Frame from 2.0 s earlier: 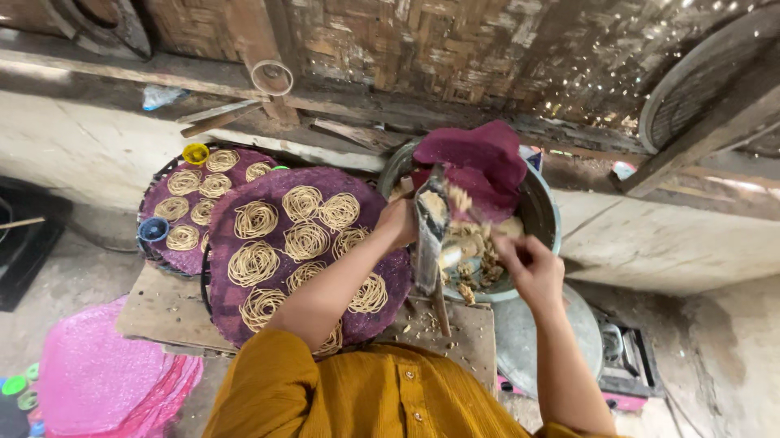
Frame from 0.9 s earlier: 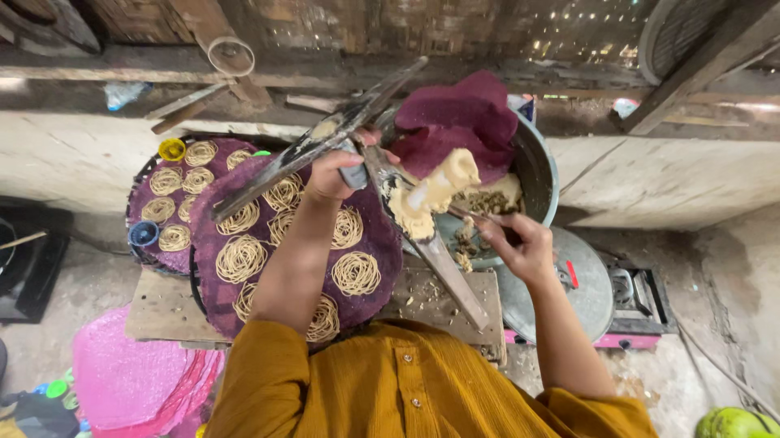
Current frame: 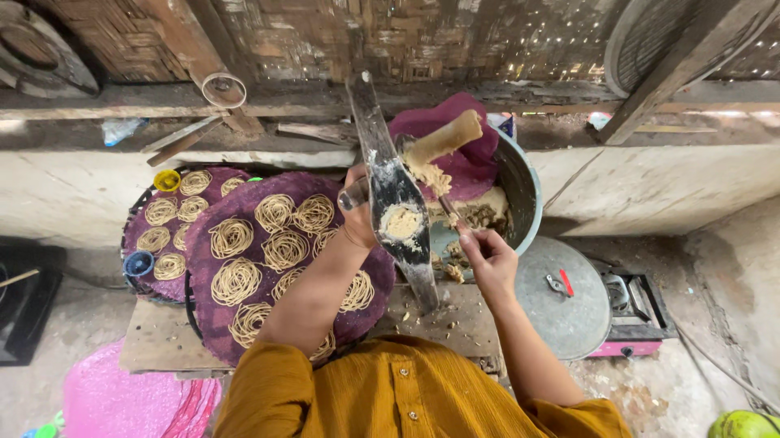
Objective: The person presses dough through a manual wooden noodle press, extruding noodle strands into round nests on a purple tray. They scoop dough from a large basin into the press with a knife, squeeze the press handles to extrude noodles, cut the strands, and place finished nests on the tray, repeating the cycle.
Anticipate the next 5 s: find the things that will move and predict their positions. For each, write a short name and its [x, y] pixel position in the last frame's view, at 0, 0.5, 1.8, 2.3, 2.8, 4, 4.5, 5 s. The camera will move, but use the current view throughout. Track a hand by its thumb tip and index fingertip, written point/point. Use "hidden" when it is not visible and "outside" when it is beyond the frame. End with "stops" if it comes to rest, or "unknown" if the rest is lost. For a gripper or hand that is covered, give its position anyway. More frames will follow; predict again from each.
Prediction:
dark press handle with metal barrel: [397, 213] [395, 225] [232, 295] [247, 324] [286, 334] hidden hidden hidden
wooden press handle with plunger: [427, 176] [416, 179] [379, 317] [317, 237] [296, 298] hidden hidden hidden
long wooden-handled knife: [453, 217] [444, 216] [438, 282] stops
round purple-pink mesh sheet: [122, 395] [122, 395] [122, 395] [122, 395] [122, 395] [112, 400] [78, 404] [16, 352]
left hand: [405, 189]/[393, 171] [388, 203]/[389, 188] [263, 300]/[218, 233] [277, 328]/[252, 316] [316, 354]/[295, 344] [192, 389]/[188, 384] [140, 387]/[137, 379] [66, 319]/[41, 281]
right hand: [465, 236]/[469, 235] [459, 234]/[464, 228] [400, 299]/[357, 297] [351, 326]/[334, 256] [359, 355]/[312, 304] unknown

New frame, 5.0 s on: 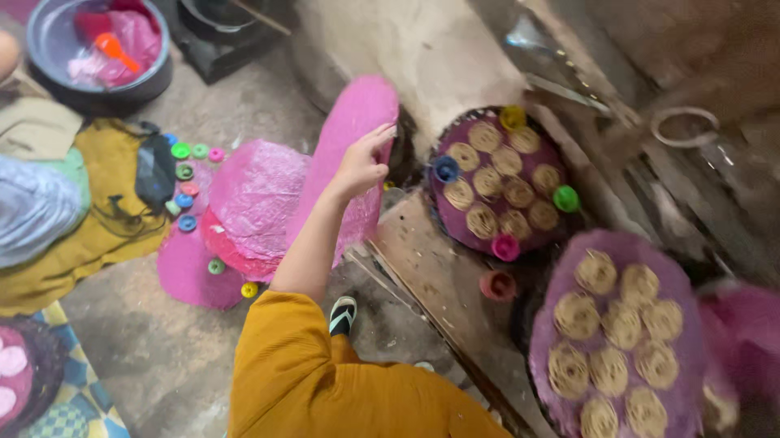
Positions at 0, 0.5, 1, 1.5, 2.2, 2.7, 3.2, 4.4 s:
dark press handle with metal barrel: hidden outside outside outside outside [675, 427] [665, 410] [623, 374]
wooden press handle with plunger: hidden hidden outside outside outside outside outside [662, 427]
round purple-pink mesh sheet: [347, 164] [699, 292] [644, 356] [681, 387] stops
left hand: [381, 165]/[398, 120] [621, 362]/[690, 378] [572, 412]/[613, 411] [605, 362]/[609, 362] [748, 328]/outside [681, 265]/[724, 306] [680, 255]/[718, 299] [609, 363]/[589, 366]
right hand: [736, 424]/[719, 408] outside outside outside outside outside outside outside

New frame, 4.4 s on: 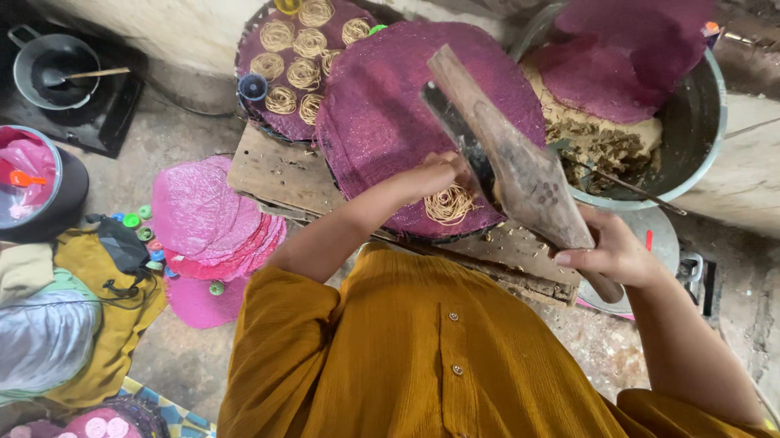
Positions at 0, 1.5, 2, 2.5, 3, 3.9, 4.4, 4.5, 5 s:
dark press handle with metal barrel: [473, 158] [397, 148] [395, 158] [389, 135] [419, 112] [453, 110] [444, 128] [445, 126] [508, 136]
wooden press handle with plunger: [526, 180] [446, 151] [444, 165] [435, 148] [457, 106] [493, 112] [483, 143] [486, 141] [500, 111]
left hand: [470, 157]/[471, 172] [258, 19]/outside [271, 39]/outside [278, 6]/outside outside outside outside outside outside
right hand: [563, 259]/[551, 216] [501, 207]/[497, 196] [500, 221]/[493, 197] [475, 200]/[480, 176] [535, 155]/[524, 180] [557, 167]/[560, 160] [539, 189]/[535, 180] [536, 186]/[536, 171] [542, 180]/[536, 187]

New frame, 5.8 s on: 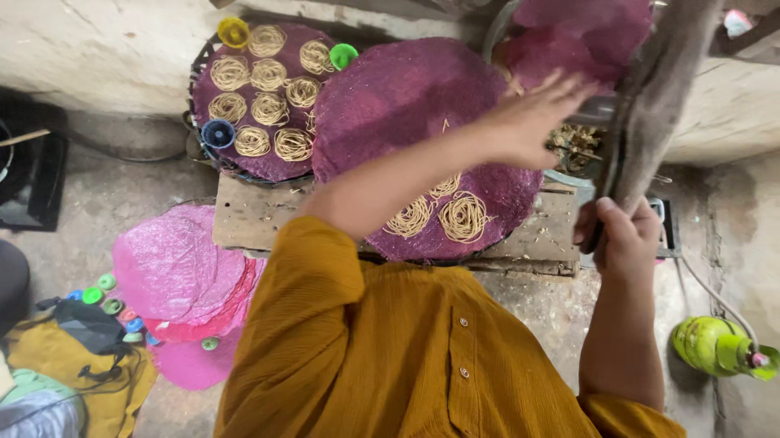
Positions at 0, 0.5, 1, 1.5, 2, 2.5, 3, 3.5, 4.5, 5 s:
dark press handle with metal barrel: [613, 140] [657, 151] [582, 108] [564, 63] [541, 97] [519, 113] [503, 112] [550, 148] [530, 127] [522, 124]
wooden press handle with plunger: [652, 103] [708, 150] outside [684, 70] [640, 85] [617, 105] [588, 158] [576, 165] [531, 181] [532, 182]
long wooden-handled knife: [591, 156] [591, 156] [591, 156] [601, 170] [633, 156] [604, 159] [576, 161] [684, 106] [774, 48] outside
lump of beige dough: hidden hidden hidden hidden hidden hidden hidden [605, 110] [604, 97] [625, 87]
left hand: [570, 146]/[604, 65] [647, 155]/[642, 139] [570, 113]/[571, 107] [607, 78]/[612, 49] [585, 103]/[589, 70] [559, 122]/[567, 92] [540, 145]/[545, 115] [568, 128]/[552, 115] [529, 120]/[519, 110] [526, 114]/[512, 108]
right hand: [603, 205]/[597, 203] [706, 144]/[758, 112] outside [585, 135]/[576, 128] [581, 146]/[563, 131] [535, 159]/[522, 154] [581, 159]/[574, 156] [707, 115]/[676, 113] [721, 63]/[742, 49] [743, 47]/[754, 40]

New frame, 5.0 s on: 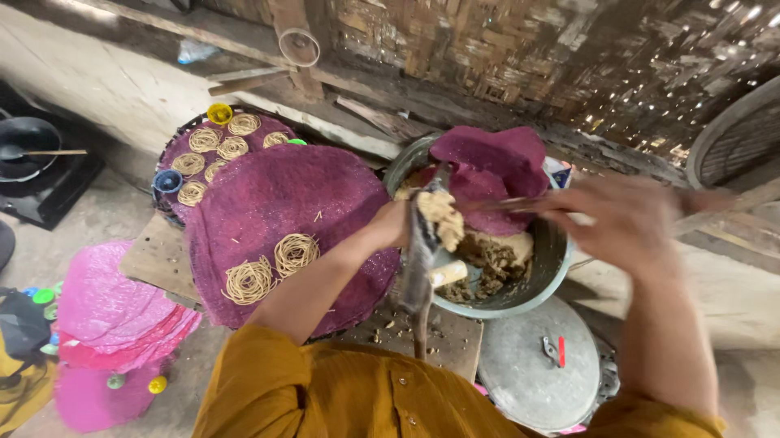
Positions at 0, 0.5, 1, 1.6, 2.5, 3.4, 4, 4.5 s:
dark press handle with metal barrel: [423, 237] [436, 242] [446, 249] [436, 238] [452, 249] [441, 247] [434, 217] [415, 202]
wooden press handle with plunger: [423, 294] [427, 294] [411, 288] [418, 295] [424, 292] [415, 295] [435, 278] [430, 271]
long wooden-handled knife: [579, 204] [593, 212] [565, 215] [578, 217] [550, 229] [534, 235] [498, 259] [512, 259]
lump of beige dough: [441, 217] [454, 218] [455, 229] [446, 207] [464, 225] [454, 226] [441, 195] [419, 188]
left hand: [425, 229]/[418, 222] [431, 234]/[428, 229] [435, 239]/[433, 242] [427, 234]/[426, 226] [444, 237]/[442, 231] [440, 241]/[434, 232] [439, 215]/[429, 201] [428, 200]/[428, 191]
right hand: [534, 206]/[546, 203] [554, 217]/[569, 210] [510, 223]/[515, 225] [543, 227]/[555, 220] [492, 235]/[498, 227] [488, 245]/[490, 233] [502, 264]/[508, 259] [515, 273]/[520, 271]

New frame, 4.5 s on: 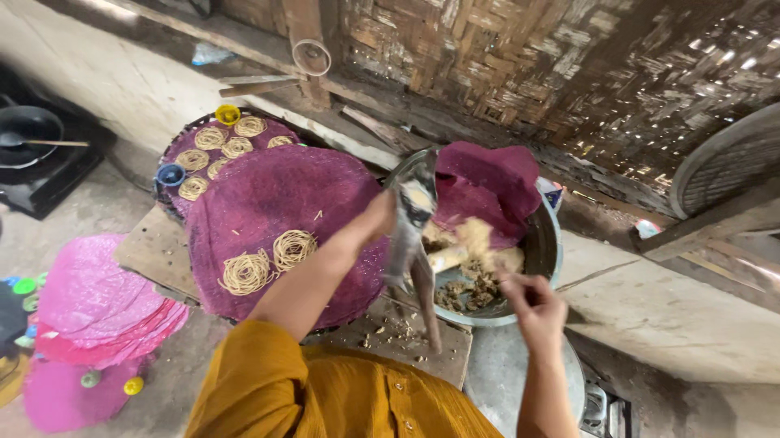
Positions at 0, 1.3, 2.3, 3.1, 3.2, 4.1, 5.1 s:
dark press handle with metal barrel: [412, 209] [385, 238] [367, 249] [372, 239] [358, 238] [359, 235] [340, 191]
wooden press handle with plunger: [423, 277] [416, 246] [404, 233] [420, 248] [408, 248] [401, 262] [383, 199]
long wooden-handled knife: [502, 270] [524, 303] [524, 303] [524, 303] [524, 303] [524, 303] hidden
left hand: [424, 209]/[425, 200] [390, 270]/[392, 244] [310, 115]/[347, 125] [304, 124]/[329, 146] [283, 122]/[310, 142] [315, 128]/[338, 160] [259, 81]/[286, 72]
right hand: [505, 285]/[510, 283] [397, 310]/[432, 242] [437, 296]/[419, 286] [475, 338]/[464, 304] [463, 336]/[454, 308] [436, 336]/[432, 294] [425, 256]/[425, 250]

